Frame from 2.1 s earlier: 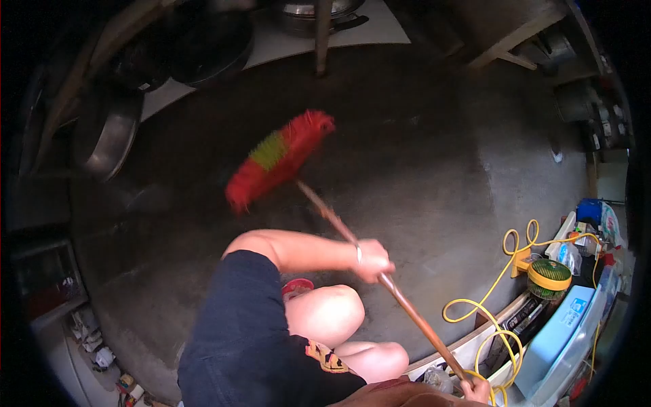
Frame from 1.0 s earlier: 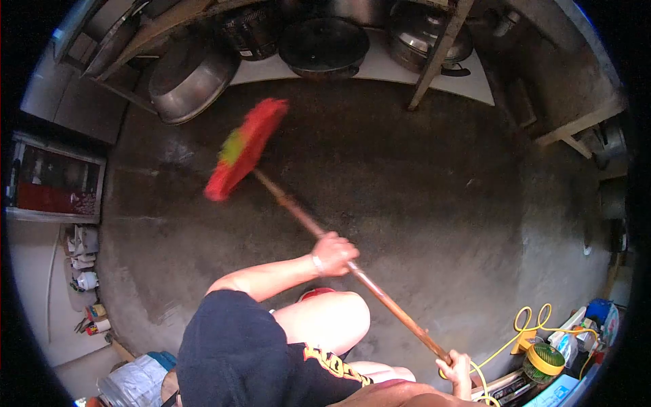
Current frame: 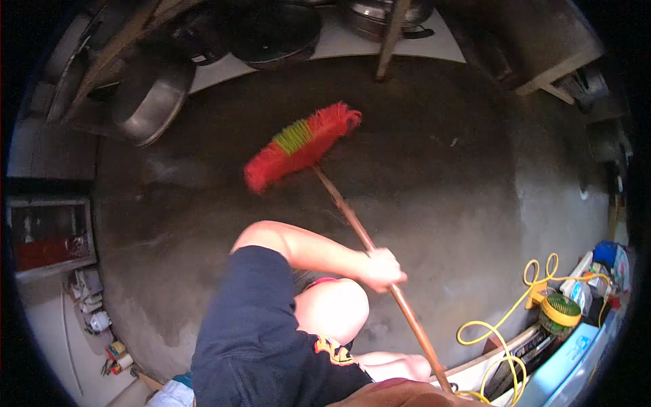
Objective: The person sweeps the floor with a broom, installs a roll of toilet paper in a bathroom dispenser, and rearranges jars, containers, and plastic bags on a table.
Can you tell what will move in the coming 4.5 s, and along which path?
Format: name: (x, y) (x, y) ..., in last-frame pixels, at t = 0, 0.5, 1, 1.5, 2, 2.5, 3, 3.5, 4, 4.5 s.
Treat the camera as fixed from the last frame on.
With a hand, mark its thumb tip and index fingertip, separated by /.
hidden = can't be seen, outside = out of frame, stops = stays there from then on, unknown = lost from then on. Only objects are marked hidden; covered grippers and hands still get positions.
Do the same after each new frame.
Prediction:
red broom with wooden handle: (356, 226) (355, 98) (371, 194) (490, 308) (496, 139) (435, 136) (432, 137) (473, 170) (542, 278) hidden
left hand: (384, 288)/(388, 281) (359, 149)/(375, 127) (398, 237)/(398, 234) (501, 361)/(502, 357) (473, 249)/(491, 214) (384, 326)/(388, 316) (392, 330)/(393, 323) (399, 344)/(396, 338) (360, 395)/(365, 375) outside
right hand: outside/(453, 403) (366, 188)/(365, 204) (454, 346)/(464, 345) unknown

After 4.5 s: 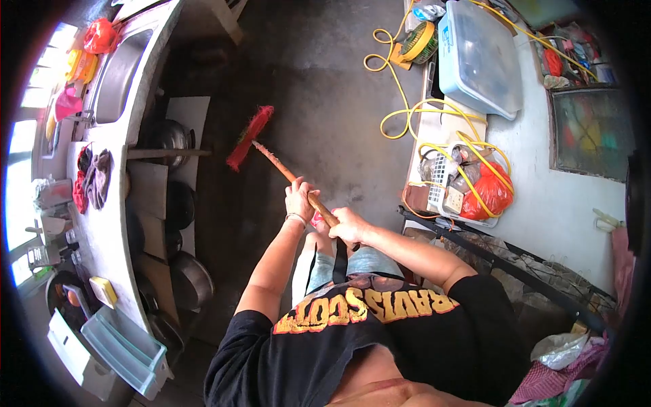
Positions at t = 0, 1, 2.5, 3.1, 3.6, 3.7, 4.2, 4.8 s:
red broom with wooden handle: (285, 171) (319, 83) outside outside outside outside outside outside
left hand: (317, 194)/(311, 188) (322, 83)/(323, 78) outside outside outside outside outside outside
right hand: (330, 235)/(332, 228) (375, 62)/(365, 46) outside unknown

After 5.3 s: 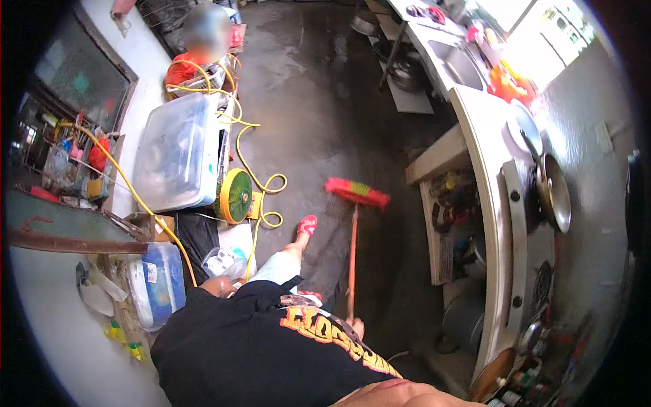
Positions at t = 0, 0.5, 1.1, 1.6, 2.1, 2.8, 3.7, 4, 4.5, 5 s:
red broom with wooden handle: (353, 254) (346, 112) (327, 84) (378, 46) (286, 49) (339, 45) (354, 54) (322, 51) (340, 70) (354, 34)
left hand: (245, 282)/(241, 278) (347, 152)/(342, 129) (355, 105)/(352, 101) (410, 58)/(406, 57) (300, 68)/(297, 65) (371, 49)/(370, 52) (385, 63)/(384, 64) (356, 60)/(355, 59) (370, 84)/(367, 83) (384, 46)/(381, 46)
right hand: (349, 315)/(350, 320) (393, 151)/(397, 153) (374, 63)/(373, 67) (407, 13)/(412, 17) (319, 36)/(323, 37) (365, 6)/(370, 8) (371, 22)/(375, 20) (363, 14)/(367, 15) (378, 41)/(381, 42) (384, 3)/(389, 4)

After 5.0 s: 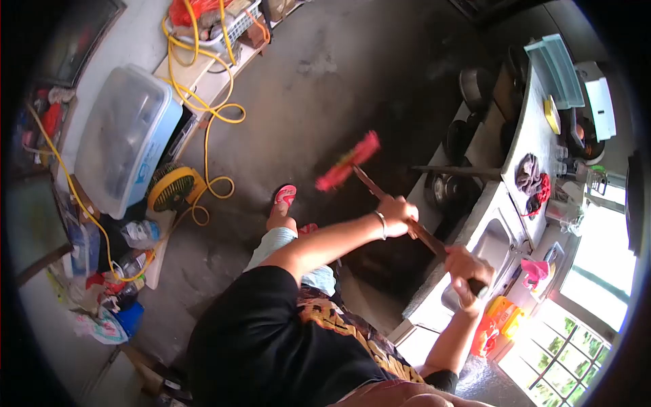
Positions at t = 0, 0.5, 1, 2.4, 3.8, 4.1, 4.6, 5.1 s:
red broom with wooden handle: (379, 193) (360, 108) (429, 82) outside outside outside outside outside
left hand: (410, 226)/(410, 220) (377, 155)/(378, 145) (437, 138)/(440, 132) outside (460, 1)/(461, 3) (480, 6)/(480, 8) outside outside
right hand: (451, 278)/(458, 279) (414, 145)/(417, 153) (488, 113)/(494, 129) outside outside outside outside outside

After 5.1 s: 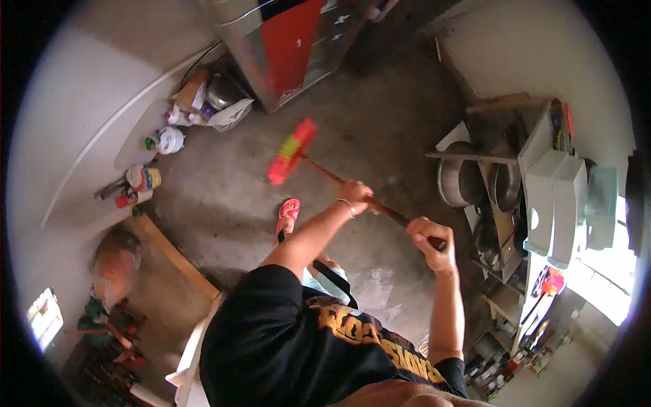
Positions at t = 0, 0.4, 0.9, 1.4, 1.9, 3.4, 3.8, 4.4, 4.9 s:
red broom with wooden handle: (340, 182) (426, 162) (456, 173) (488, 95) (456, 78) (460, 164) (445, 190) (482, 128) (466, 107)
left hand: (370, 202)/(369, 197) (434, 184)/(435, 178) (448, 196)/(450, 196) (469, 115)/(474, 116) (440, 103)/(440, 99) (449, 203)/(446, 199) (427, 223)/(428, 223) (464, 160)/(466, 161) (444, 126)/(445, 127)
right hand: (413, 238)/(419, 243) (506, 224)/(503, 230) (512, 221)/(511, 229) (505, 124)/(504, 127) (461, 106)/(464, 109) (514, 242)/(504, 249) (490, 244)/(488, 250) (523, 186)/(521, 192) (474, 143)/(474, 143)

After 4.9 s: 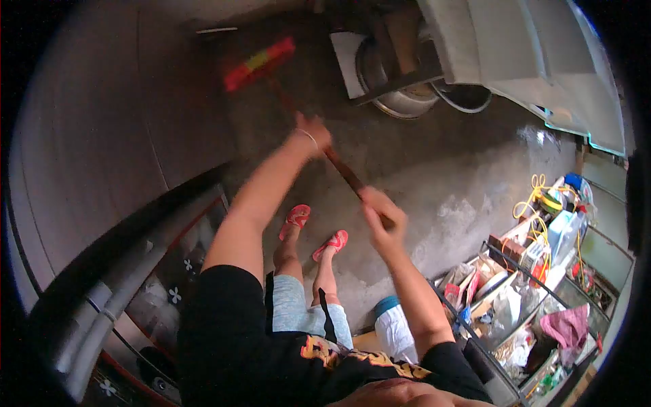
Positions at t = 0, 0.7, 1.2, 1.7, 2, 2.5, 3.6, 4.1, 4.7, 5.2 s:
red broom with wooden handle: (301, 120) (359, 216) (486, 226) (385, 298) (386, 283) (474, 232) (458, 270) (524, 215) (543, 218) (553, 173)
left hand: (321, 155)/(324, 148) (355, 225)/(365, 213) (485, 228)/(486, 226) (362, 339)/(362, 336) (360, 307)/(361, 304) (371, 249)/(375, 235) (277, 308)/(274, 299) (436, 263)/(431, 260) (483, 250)/(480, 250) (529, 205)/(524, 200)
right hand: (367, 211)/(366, 207) (435, 296)/(434, 291) (515, 293)/(521, 293) (372, 389)/(374, 382) (361, 366)/(357, 368) (432, 269)/(429, 273) (426, 315)/(424, 309) (508, 251)/(505, 251) (549, 257)/(548, 261) (561, 217)/(560, 220)

